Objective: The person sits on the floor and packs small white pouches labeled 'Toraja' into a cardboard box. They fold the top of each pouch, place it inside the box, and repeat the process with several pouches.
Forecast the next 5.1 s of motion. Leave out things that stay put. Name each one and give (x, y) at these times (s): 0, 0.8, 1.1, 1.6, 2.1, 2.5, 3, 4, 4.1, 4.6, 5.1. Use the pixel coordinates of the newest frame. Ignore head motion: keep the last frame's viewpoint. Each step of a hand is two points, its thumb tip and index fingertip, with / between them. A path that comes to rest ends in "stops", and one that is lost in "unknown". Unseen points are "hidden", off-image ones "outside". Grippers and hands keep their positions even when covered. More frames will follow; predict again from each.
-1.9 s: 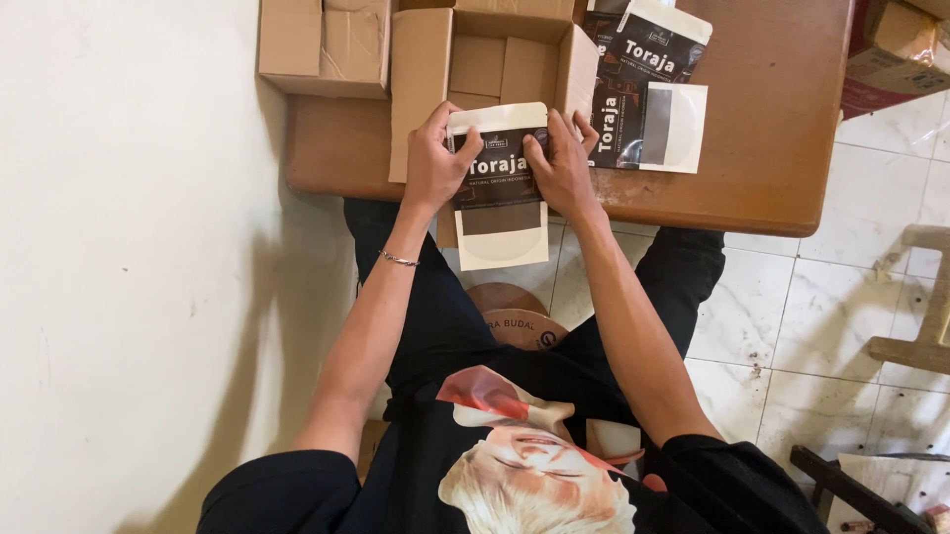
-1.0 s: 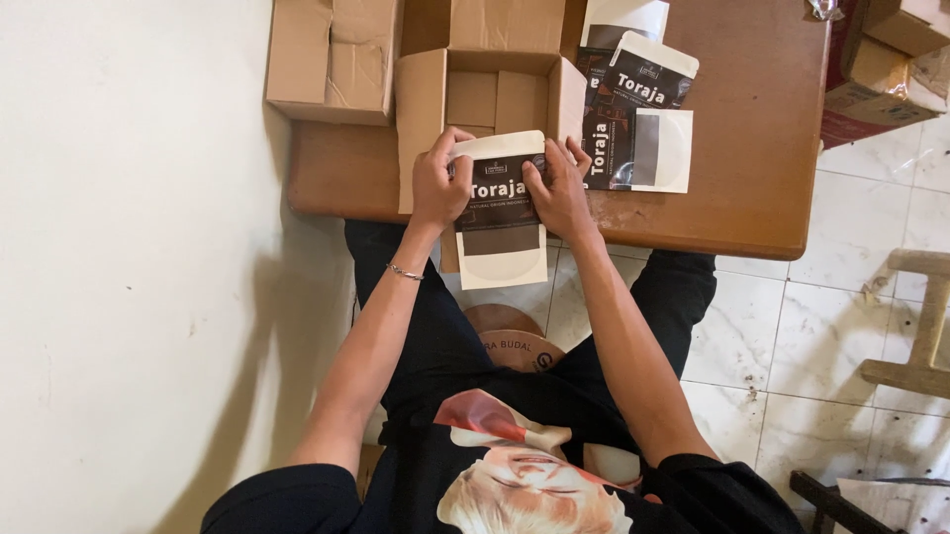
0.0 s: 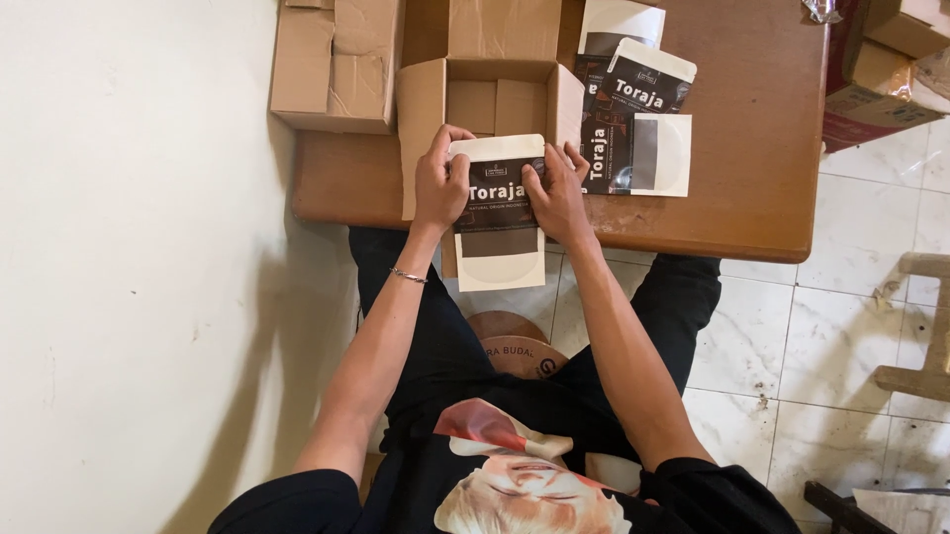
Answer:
left hand: (464, 162)/(475, 146) (463, 165)/(474, 148) (461, 166)/(475, 149) (470, 163)/(472, 151) (475, 162)/(473, 151) (466, 164)/(473, 151) (477, 161)/(475, 150) (485, 164)/(475, 148) (478, 162)/(474, 148) (486, 163)/(476, 147) (462, 161)/(476, 147)

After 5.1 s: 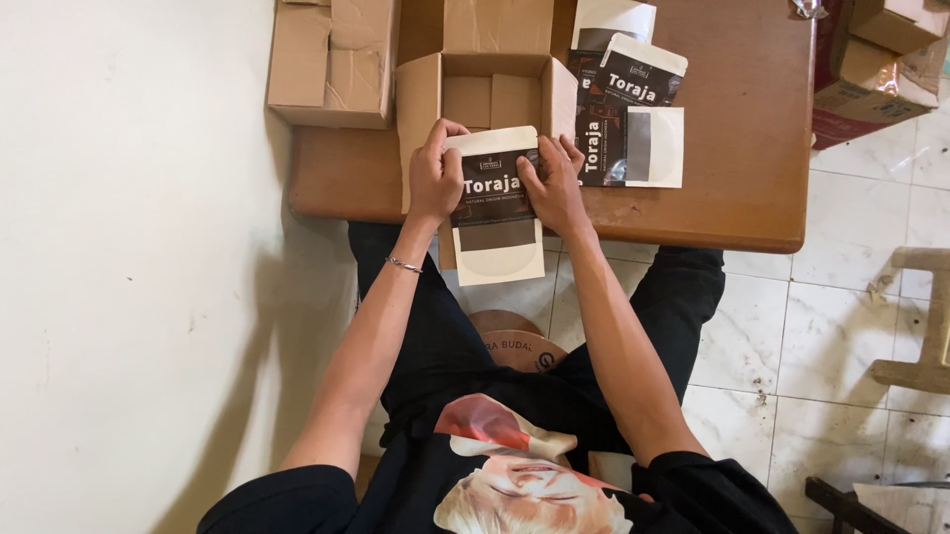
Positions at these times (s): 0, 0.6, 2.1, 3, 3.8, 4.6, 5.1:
left hand: (455, 156)/(468, 143) (477, 156)/(471, 139) (481, 156)/(469, 141) (481, 156)/(468, 140) (475, 154)/(469, 142) stops

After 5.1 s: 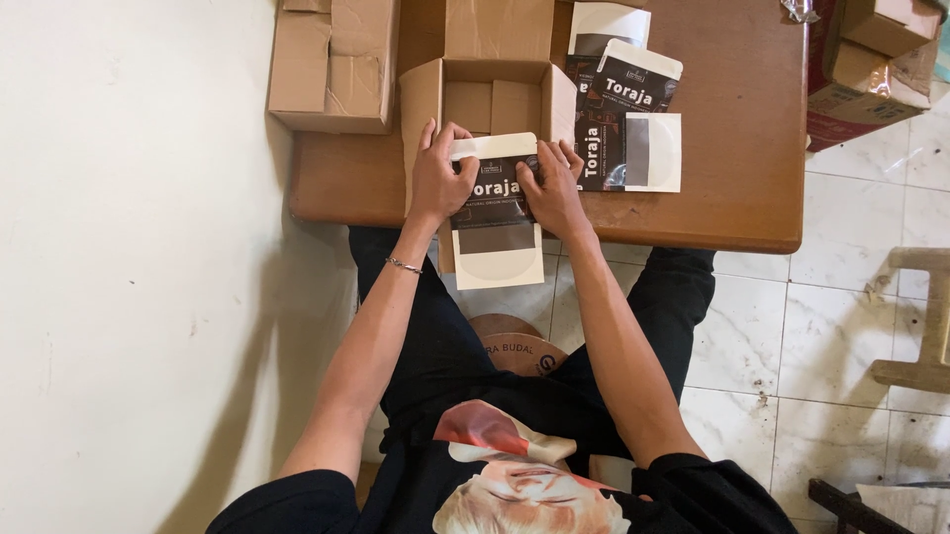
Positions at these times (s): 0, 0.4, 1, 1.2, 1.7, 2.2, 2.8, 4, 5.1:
left hand: (471, 160)/(468, 145) (483, 160)/(468, 145) (489, 156)/(470, 145) (491, 154)/(469, 144) (475, 155)/(469, 145) (481, 157)/(470, 146) (493, 159)/(471, 144) (498, 159)/(479, 141) (486, 148)/(471, 134)
right hand: (515, 165)/(524, 165) (516, 164)/(525, 164) (516, 164)/(526, 165) (516, 164)/(525, 164) (518, 165)/(527, 165) (518, 165)/(528, 167) (512, 171)/(519, 166) (512, 167)/(516, 154) (500, 161)/(508, 151)

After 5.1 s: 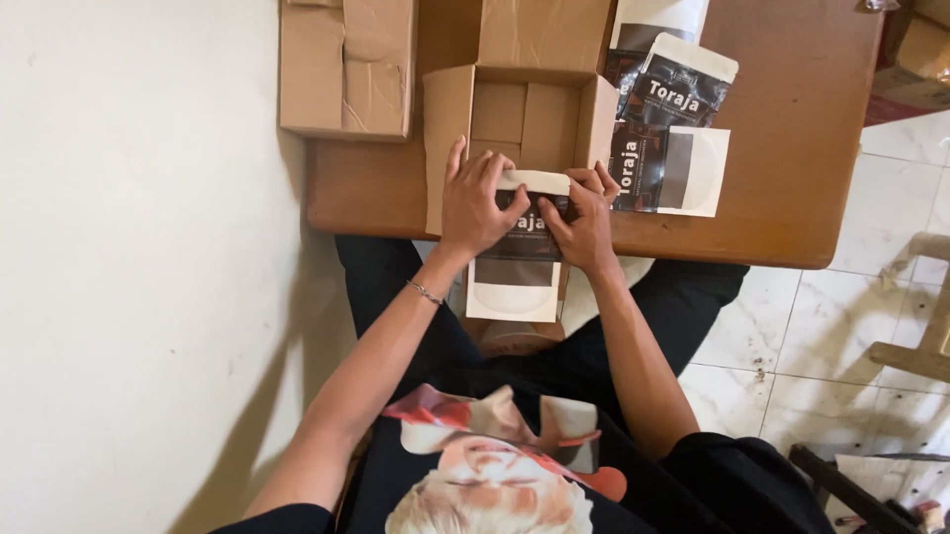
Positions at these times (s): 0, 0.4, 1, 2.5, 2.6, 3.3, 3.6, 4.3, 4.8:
Toraja pouch with dark label: (520, 243) (527, 256) (528, 274) (528, 254) stops
left hand: (524, 188)/(509, 174) (532, 205)/(520, 187) (533, 217)/(522, 203) (541, 201)/(519, 190) (548, 202)/(519, 190) (540, 199)/(520, 191) (555, 198)/(519, 191) (535, 204)/(520, 192) (535, 198)/(523, 189)
right hand: (538, 202)/(546, 190) (546, 215)/(554, 208) (551, 233)/(563, 225) (545, 212)/(558, 196) (545, 213)/(559, 196) (548, 211)/(561, 196) (547, 212)/(561, 193) (548, 213)/(561, 197) (566, 220)/(562, 188)

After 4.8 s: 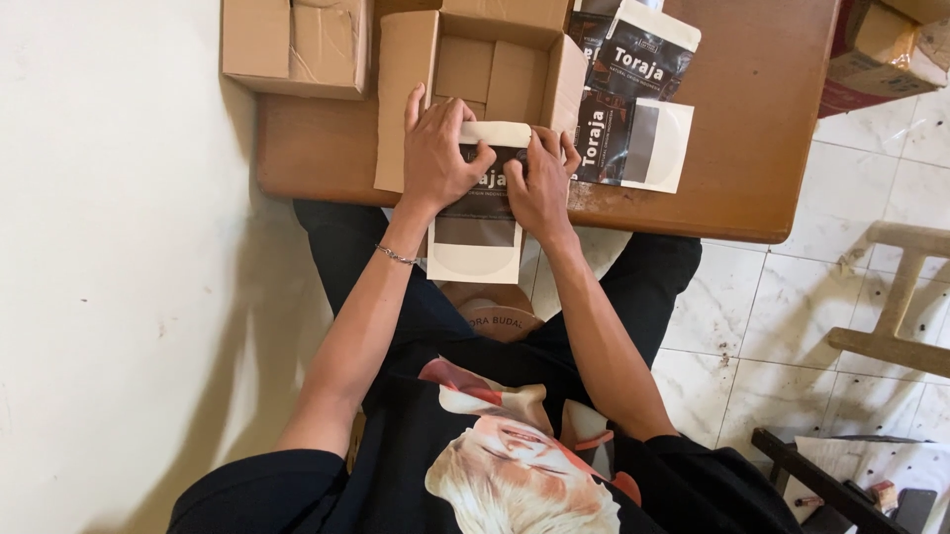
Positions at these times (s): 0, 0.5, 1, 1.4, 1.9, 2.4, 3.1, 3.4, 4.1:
Toraja pouch with dark label: (478, 202) (476, 200) (477, 199) (477, 199) (477, 201) (479, 199) (479, 197) (479, 198) (490, 182)
left hand: (483, 137)/(470, 126) (510, 138)/(469, 127) (519, 141)/(469, 128) (496, 137)/(471, 122) (498, 136)/(470, 124) (498, 134)/(471, 125) (447, 137)/(476, 123) (446, 138)/(475, 123) (458, 135)/(462, 89)
right hand: (516, 165)/(513, 130) (516, 170)/(513, 132) (518, 172)/(513, 139) (519, 172)/(510, 135) (523, 172)/(512, 132) (523, 168)/(514, 133) (516, 146)/(514, 136) (514, 148)/(513, 142) (534, 132)/(523, 133)

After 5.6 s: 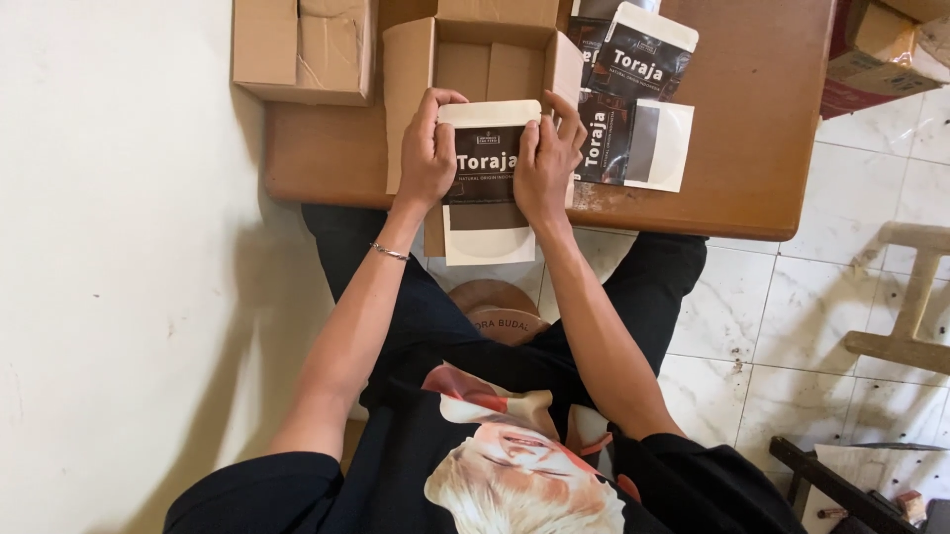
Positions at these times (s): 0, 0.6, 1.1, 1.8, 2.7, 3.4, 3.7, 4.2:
Toraja pouch with dark label: (488, 182) (492, 189) (508, 199) (506, 196) (489, 183) stops
open cardboard box: (488, 93) (488, 93) (491, 108) (487, 112) (480, 118) (484, 117) stops
left hand: (444, 129)/(463, 106) (447, 133)/(470, 111) (461, 156)/(480, 140) (461, 150)/(478, 125) (445, 129)/(448, 101) (454, 127)/(456, 102) stops

